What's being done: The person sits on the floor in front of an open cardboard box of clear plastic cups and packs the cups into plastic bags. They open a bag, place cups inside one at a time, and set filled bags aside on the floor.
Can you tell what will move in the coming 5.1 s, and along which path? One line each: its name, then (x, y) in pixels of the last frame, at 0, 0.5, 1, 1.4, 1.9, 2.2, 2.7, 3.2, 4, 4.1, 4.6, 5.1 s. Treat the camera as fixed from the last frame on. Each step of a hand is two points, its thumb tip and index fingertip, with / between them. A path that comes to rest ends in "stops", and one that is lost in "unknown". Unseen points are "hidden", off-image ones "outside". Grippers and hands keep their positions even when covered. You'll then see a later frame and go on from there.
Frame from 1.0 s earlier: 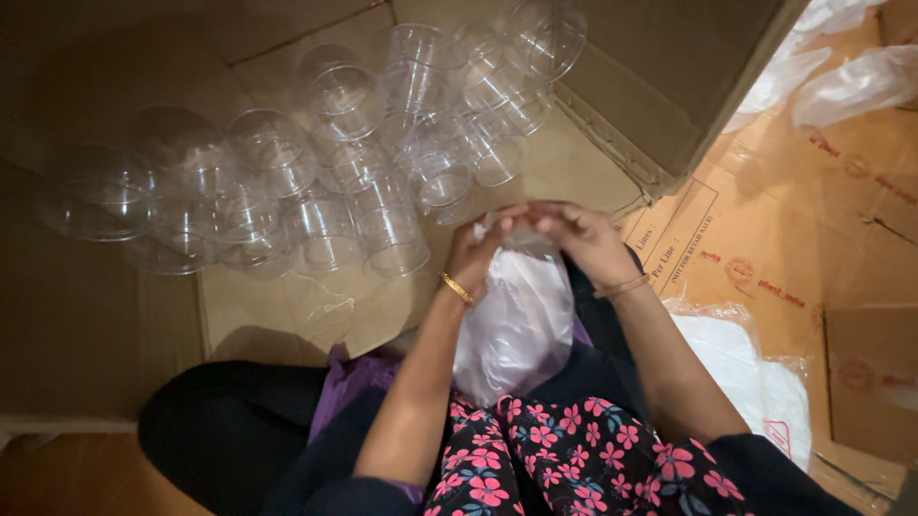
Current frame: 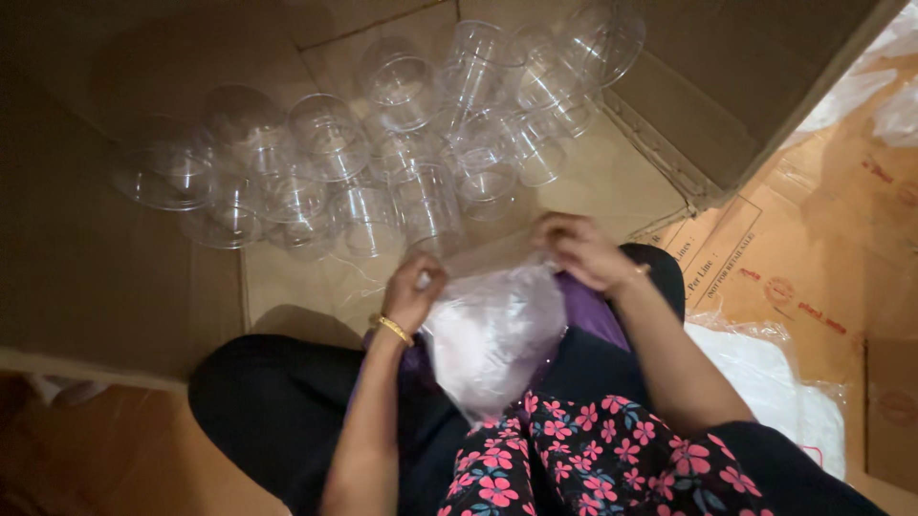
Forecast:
translucent plastic bag with a cup: (496, 322) (498, 295) (532, 272) (692, 297) hidden hidden hidden hidden hidden hidden hidden hidden
white plastic bag: hidden hidden (493, 349) (528, 300) (548, 297) (548, 305) (547, 312) (533, 312) (445, 155) (456, 162) (548, 283) (543, 259)
clear plastic cup: (476, 57) (476, 57) (476, 57) (476, 57) (476, 57) (476, 57) (476, 57) (476, 57) (489, 69) (496, 76) (563, 234) (557, 222)
left hand: (446, 272)/(442, 269) (463, 256)/(462, 238) (479, 252)/(482, 245) (549, 200)/(552, 202) (540, 177)/(563, 194) (553, 215)/(560, 208) (546, 216)/(542, 228) (510, 206)/(519, 224) (444, 64)/(444, 58) (455, 75)/(448, 77) (525, 223)/(518, 215) (515, 211)/(518, 207)
right hand: (551, 248)/(533, 235) (529, 230)/(527, 225) (553, 235)/(539, 235) (718, 235)/(697, 253) (754, 178)/(733, 172) (573, 234)/(571, 226) (583, 216)/(579, 209) (574, 217)/(566, 224) (532, 76)/(520, 50) (545, 100)/(535, 72) (587, 221)/(576, 210) (585, 196)/(579, 191)

